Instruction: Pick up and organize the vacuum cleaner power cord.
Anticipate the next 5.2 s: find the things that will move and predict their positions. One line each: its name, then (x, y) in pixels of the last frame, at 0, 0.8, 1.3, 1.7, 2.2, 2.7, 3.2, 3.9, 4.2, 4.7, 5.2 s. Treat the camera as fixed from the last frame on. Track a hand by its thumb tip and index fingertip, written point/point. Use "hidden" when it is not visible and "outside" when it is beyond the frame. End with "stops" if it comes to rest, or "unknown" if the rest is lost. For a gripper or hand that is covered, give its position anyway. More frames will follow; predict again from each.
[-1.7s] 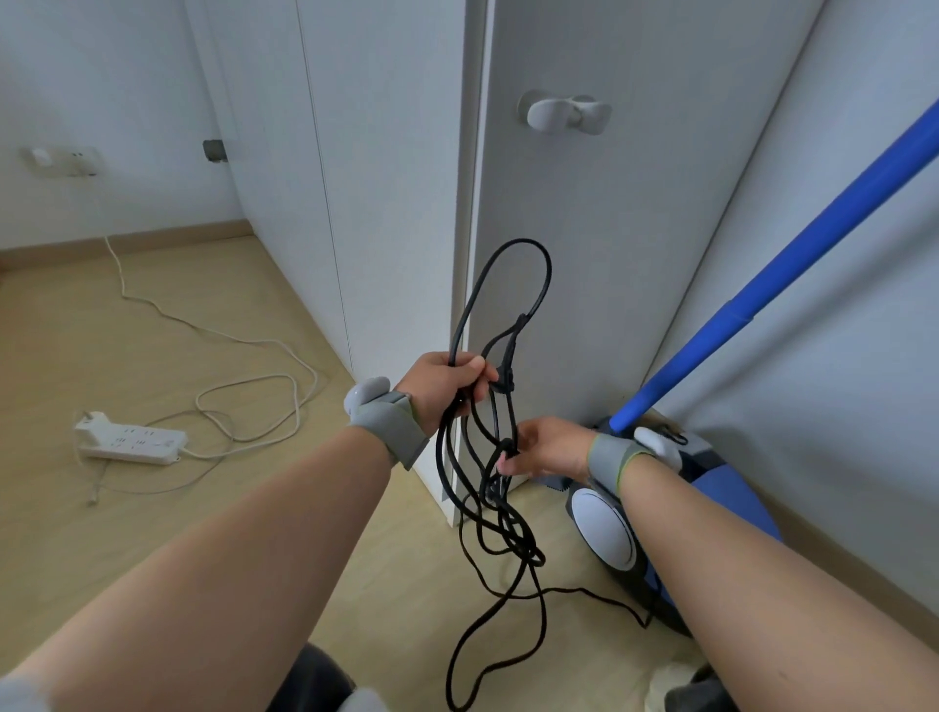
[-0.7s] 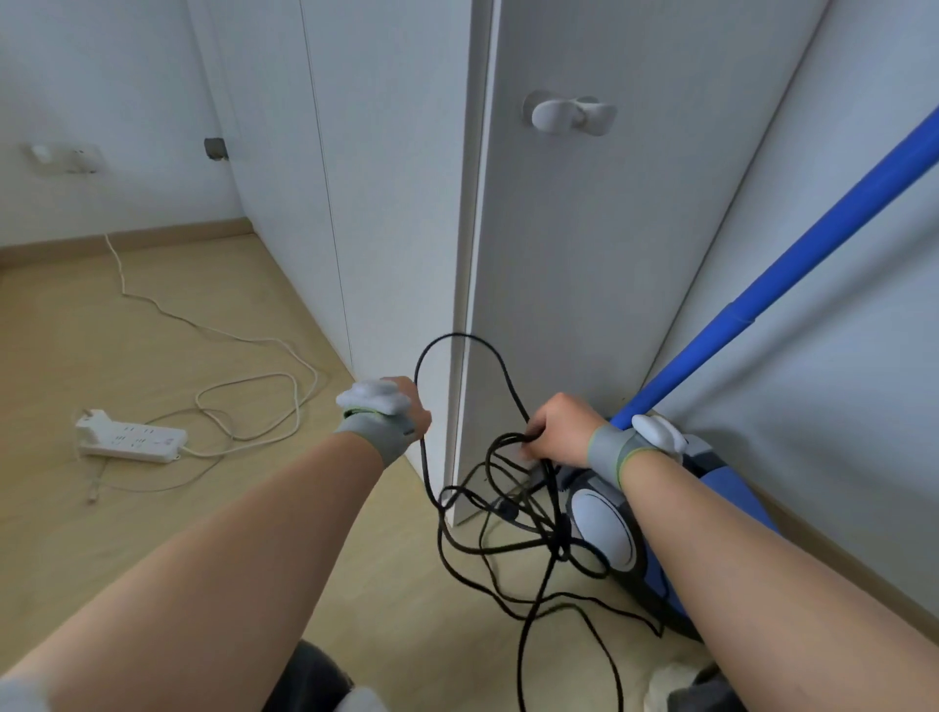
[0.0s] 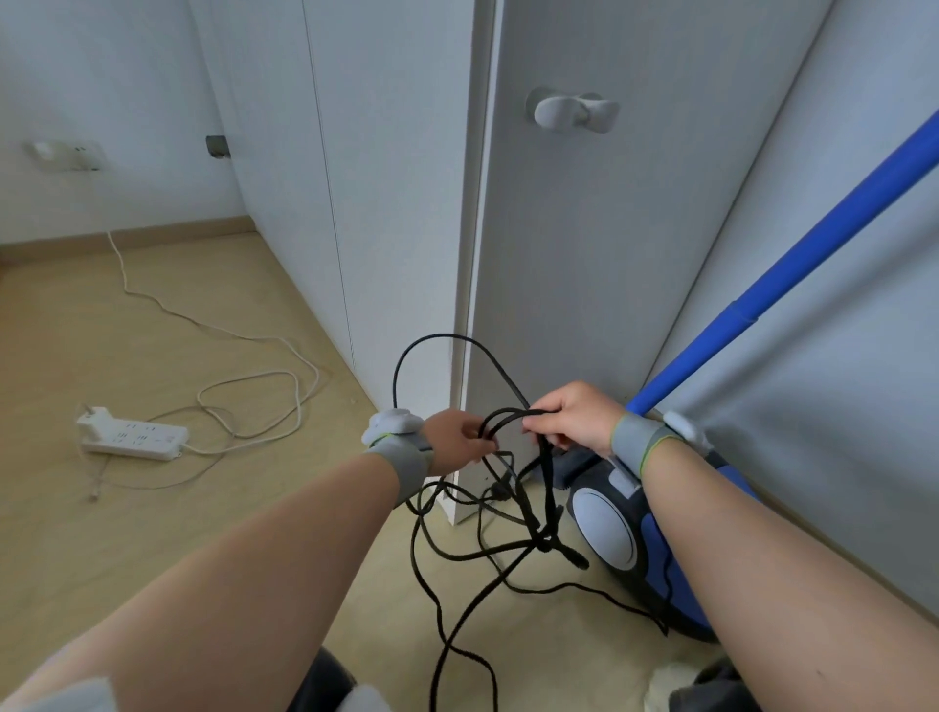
black vacuum cleaner power cord: (506, 514) (500, 493) (495, 530) (500, 522) (482, 542) (485, 536) (491, 525) (489, 514) (495, 518) (512, 507) (525, 521)
left hand: (490, 441)/(496, 445) (473, 428)/(476, 449) (480, 451)/(482, 471) (448, 452)/(457, 470) (465, 466)/(482, 472) (454, 472)/(465, 481) (478, 458)/(486, 450) (479, 402)/(493, 412) (492, 405)/(501, 413) (469, 422)/(462, 444) (480, 338)/(490, 382)
right hand: (521, 422)/(517, 430) (555, 362)/(554, 359) (515, 402)/(524, 427) (578, 359)/(601, 381) (503, 407)/(519, 443) (534, 375)/(553, 394) (558, 358)/(552, 373) (501, 430)/(504, 431) (510, 430)/(524, 439) (524, 391)/(537, 409) (567, 420)/(548, 421)

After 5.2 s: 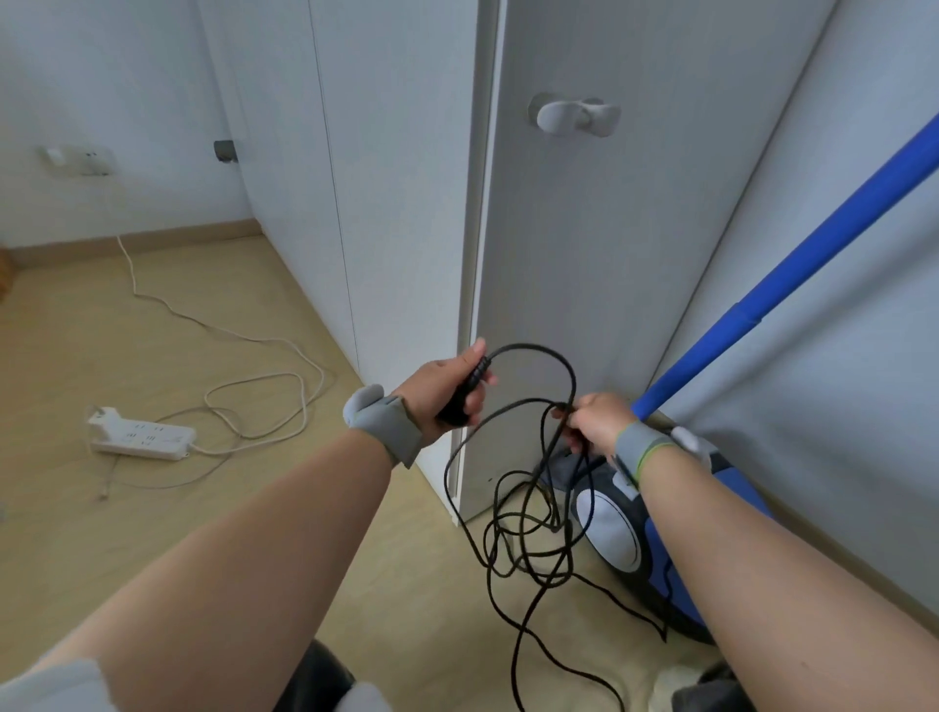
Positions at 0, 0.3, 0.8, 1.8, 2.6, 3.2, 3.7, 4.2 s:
black vacuum cleaner power cord: (528, 521) (521, 529) (524, 513) (514, 507) (506, 492) (489, 507) (503, 481) (524, 513)
left hand: (484, 339)/(493, 383) (520, 376)/(508, 413) (508, 404)/(490, 353) (492, 363)/(498, 377) (418, 343)/(434, 357) (418, 358)/(442, 350) (427, 378)/(440, 372) (431, 461)/(433, 476)
right hand: (570, 421)/(552, 422) (575, 427)/(550, 400) (549, 381)/(527, 368) (580, 454)/(555, 454) (551, 447)/(560, 456) (510, 468)/(501, 474) (555, 384)/(556, 406) (569, 366)/(565, 388)

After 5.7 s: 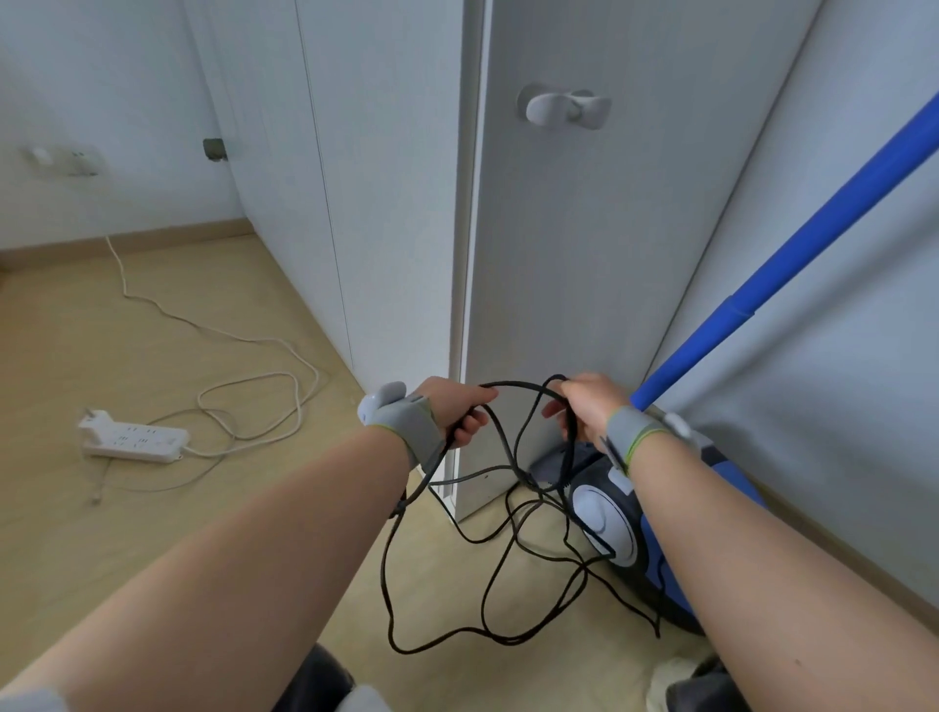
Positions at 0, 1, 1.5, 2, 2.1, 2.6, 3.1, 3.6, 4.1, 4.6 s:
black vacuum cleaner power cord: (514, 506) (516, 506) (529, 506) (538, 521) (539, 521) (512, 495) (517, 479) (517, 484) (512, 519) (512, 520)
left hand: (495, 393)/(486, 405) (472, 417)/(462, 441) (474, 431)/(476, 390) (516, 447)/(509, 406) (512, 431)/(510, 417) (449, 358)/(458, 377) (473, 320)/(485, 337) (464, 334)/(461, 366) (471, 420)/(472, 427) (521, 418)/(489, 436)
right hand: (555, 390)/(552, 399) (538, 377)/(539, 400) (535, 370)/(539, 391) (516, 378)/(536, 402) (518, 378)/(533, 401) (554, 390)/(549, 376) (554, 475)/(542, 431) (543, 412)/(550, 427) (531, 412)/(533, 399) (524, 431)/(530, 432)

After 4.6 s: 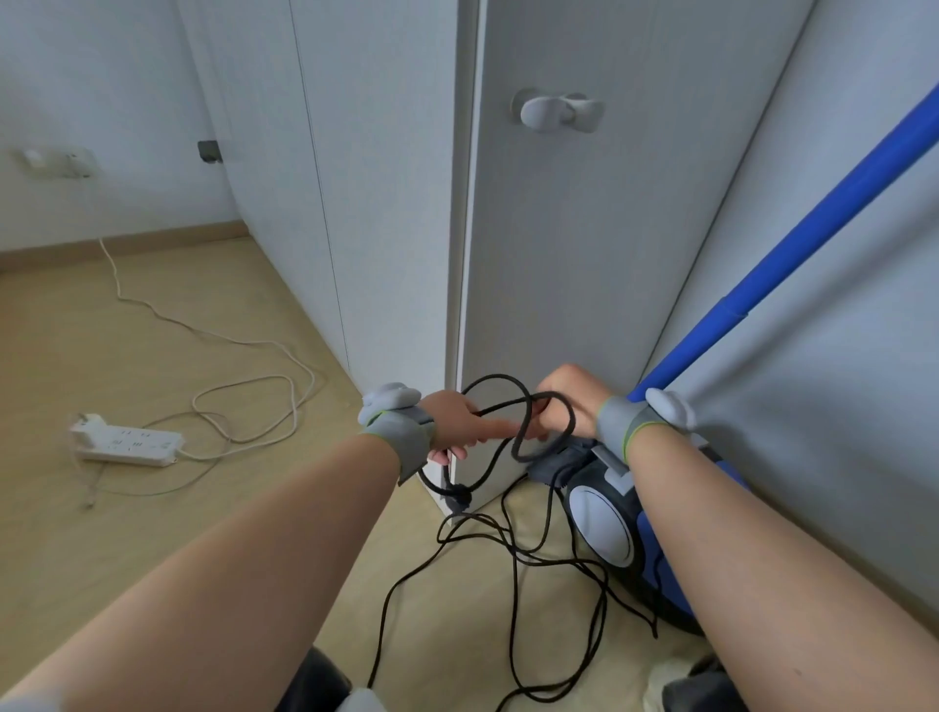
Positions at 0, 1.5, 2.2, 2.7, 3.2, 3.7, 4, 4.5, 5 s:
black vacuum cleaner power cord: (509, 521) (475, 438) (477, 437) (484, 417) (498, 448) (519, 492) (488, 404) (478, 420) (477, 446)
left hand: (517, 420)/(485, 437) (466, 373)/(469, 384) (467, 365)/(495, 379) (420, 334)/(444, 342) (445, 392)/(426, 417) (490, 429)/(470, 439) (432, 368)/(427, 392) (411, 373)/(399, 401) (465, 412)/(450, 418)
right hand: (520, 432)/(526, 433) (496, 429)/(503, 446) (503, 432)/(511, 451) (547, 445)/(566, 459) (516, 385)/(531, 389) (502, 396)/(515, 401) (539, 424)/(548, 430) (581, 401)/(580, 422) (515, 392)/(517, 417)

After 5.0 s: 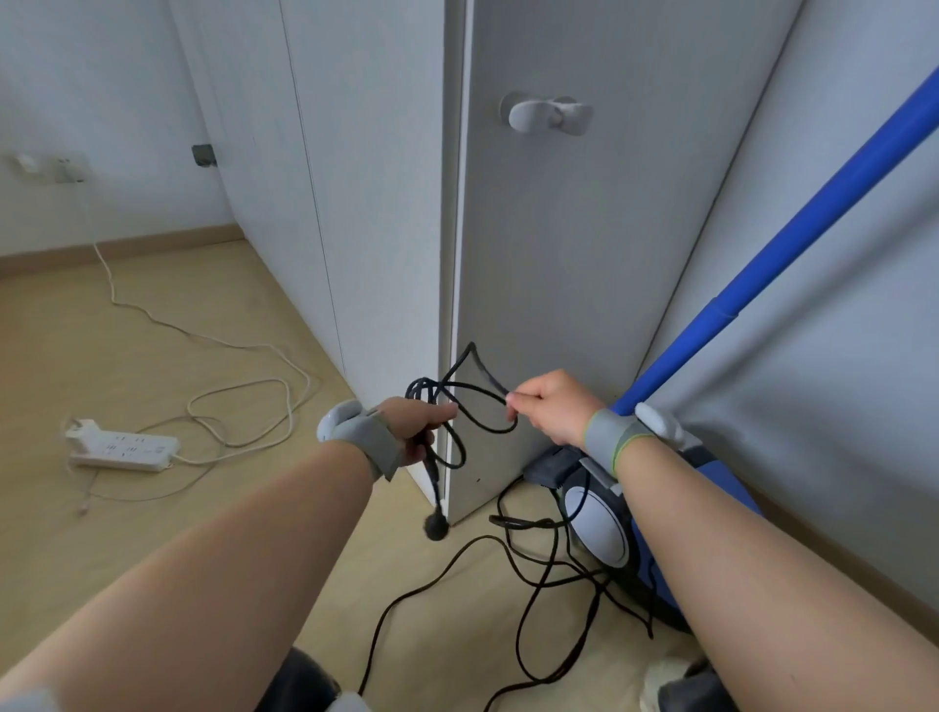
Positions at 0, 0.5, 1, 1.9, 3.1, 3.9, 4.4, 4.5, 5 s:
black vacuum cleaner power cord: (469, 448) (469, 443) (474, 428) (465, 434) (458, 413) (469, 450) (482, 459) (480, 453) (452, 434)
left hand: (458, 414)/(442, 420) (466, 404)/(456, 404) (451, 388)/(452, 397) (425, 389)/(437, 394) (421, 361)/(425, 378) (465, 401)/(443, 419) (498, 434)/(467, 453) (487, 416)/(460, 441) (426, 384)/(406, 424)
right hand: (507, 393)/(509, 418) (485, 421)/(488, 445) (512, 465)/(520, 478) (542, 434)/(542, 457) (549, 458)/(547, 470) (492, 442)/(497, 466) (497, 414)/(511, 426) (502, 416)/(522, 425) (556, 424)/(553, 438)

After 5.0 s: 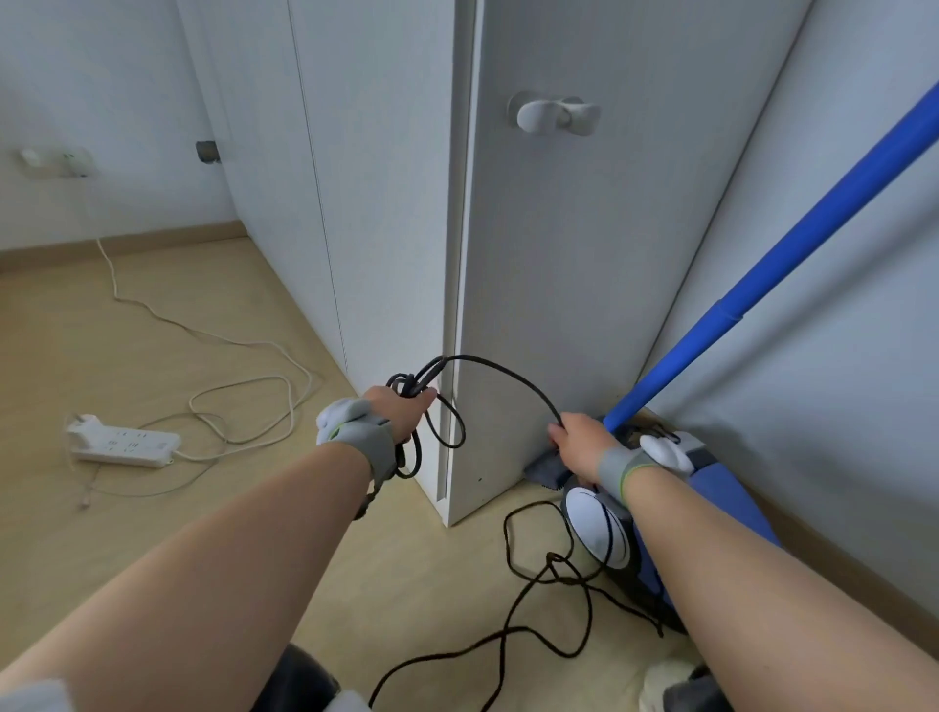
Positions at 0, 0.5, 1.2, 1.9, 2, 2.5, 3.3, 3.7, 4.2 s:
black vacuum cleaner power cord: (455, 433) (456, 436) (476, 429) (458, 409) (450, 403) (459, 439) (483, 476) stops
left hand: (430, 384)/(410, 423) (454, 398)/(450, 413) (467, 428)/(489, 415) (443, 352)/(430, 387) (429, 344)/(419, 380) (434, 390)/(406, 426) (474, 464)/(485, 455) (478, 466)/(489, 455) (495, 471)/(477, 469)
right hand: (560, 425)/(557, 439) (507, 407)/(517, 436) (502, 437)/(521, 463) (519, 477)/(533, 502) (550, 481)/(550, 500) (502, 451)/(502, 466) (500, 433)/(502, 450) (507, 433)/(510, 450) (497, 440)/(500, 451)

